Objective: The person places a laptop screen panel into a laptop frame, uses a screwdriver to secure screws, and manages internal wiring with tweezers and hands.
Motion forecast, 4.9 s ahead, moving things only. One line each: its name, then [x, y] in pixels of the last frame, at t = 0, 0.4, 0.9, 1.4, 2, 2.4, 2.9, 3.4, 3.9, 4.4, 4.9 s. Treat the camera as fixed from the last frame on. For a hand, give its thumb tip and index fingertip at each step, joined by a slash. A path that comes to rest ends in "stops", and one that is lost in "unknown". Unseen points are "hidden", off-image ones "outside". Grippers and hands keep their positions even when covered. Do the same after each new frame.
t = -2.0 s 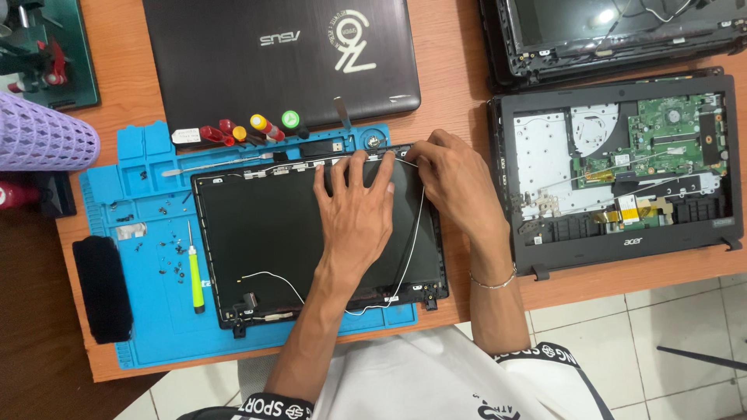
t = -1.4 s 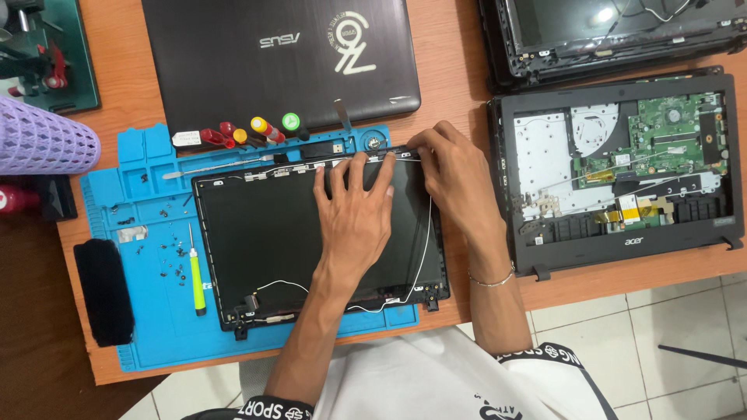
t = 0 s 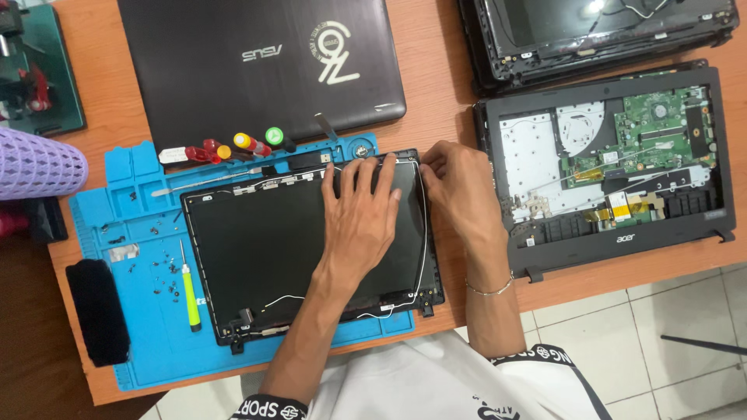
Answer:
thin white antenna wire: [425, 224] [423, 226] [421, 234] [415, 244] [403, 250] [402, 252] [405, 257] [403, 258] stops
left hand: [399, 194]/[391, 157] [405, 190]/[406, 158] [405, 190]/[408, 161] [403, 194]/[403, 159] [386, 190]/[407, 160] [378, 183]/[407, 163] [371, 185]/[398, 163] [379, 182]/[407, 160] [378, 180]/[404, 162] [380, 171]/[394, 162] [381, 177]/[398, 161]
right hand: [423, 166]/[426, 159] [422, 165]/[426, 158] [424, 170]/[424, 160] [419, 200]/[418, 178] [406, 207]/[408, 184] [408, 213]/[409, 186] [411, 213]/[411, 188] [412, 213]/[410, 186] [412, 213]/[408, 177] [408, 214]/[407, 173] [400, 218]/[404, 173]

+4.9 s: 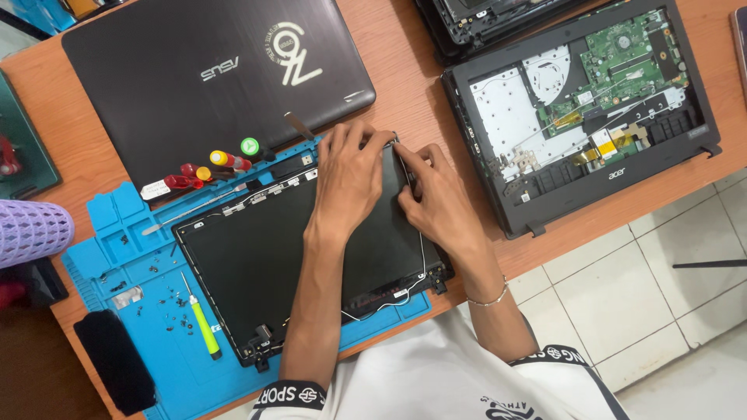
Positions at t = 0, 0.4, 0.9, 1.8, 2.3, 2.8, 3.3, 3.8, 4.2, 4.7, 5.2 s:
left hand: [378, 155]/[390, 135] [380, 150]/[387, 143] [379, 151]/[385, 143] [376, 162]/[402, 144] [380, 162]/[403, 144] [383, 155]/[393, 148] [381, 153]/[389, 147] [379, 153]/[388, 147] [379, 154]/[388, 148] [379, 154]/[390, 133] [379, 157]/[393, 138]
right hand: [407, 191]/[399, 146] [410, 181]/[412, 164] [410, 186]/[418, 185] [410, 209]/[413, 190] [415, 216]/[425, 193] [415, 206]/[423, 196] [419, 207]/[431, 208] [422, 203]/[434, 204] [427, 196]/[437, 199] [415, 200]/[424, 188] [405, 206]/[404, 191]

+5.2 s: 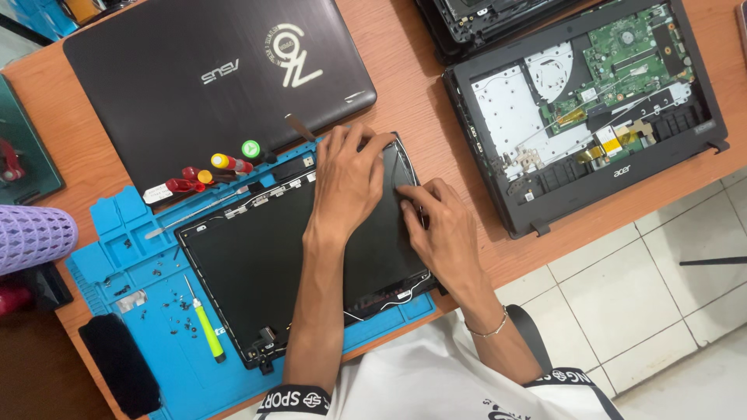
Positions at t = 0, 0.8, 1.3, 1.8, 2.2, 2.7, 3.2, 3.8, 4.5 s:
right hand: [404, 205]/[403, 190] [409, 175]/[414, 163] [410, 175]/[408, 161] [410, 177]/[404, 158] [409, 173]/[407, 152] [408, 175]/[400, 151] [407, 173]/[402, 155] stops

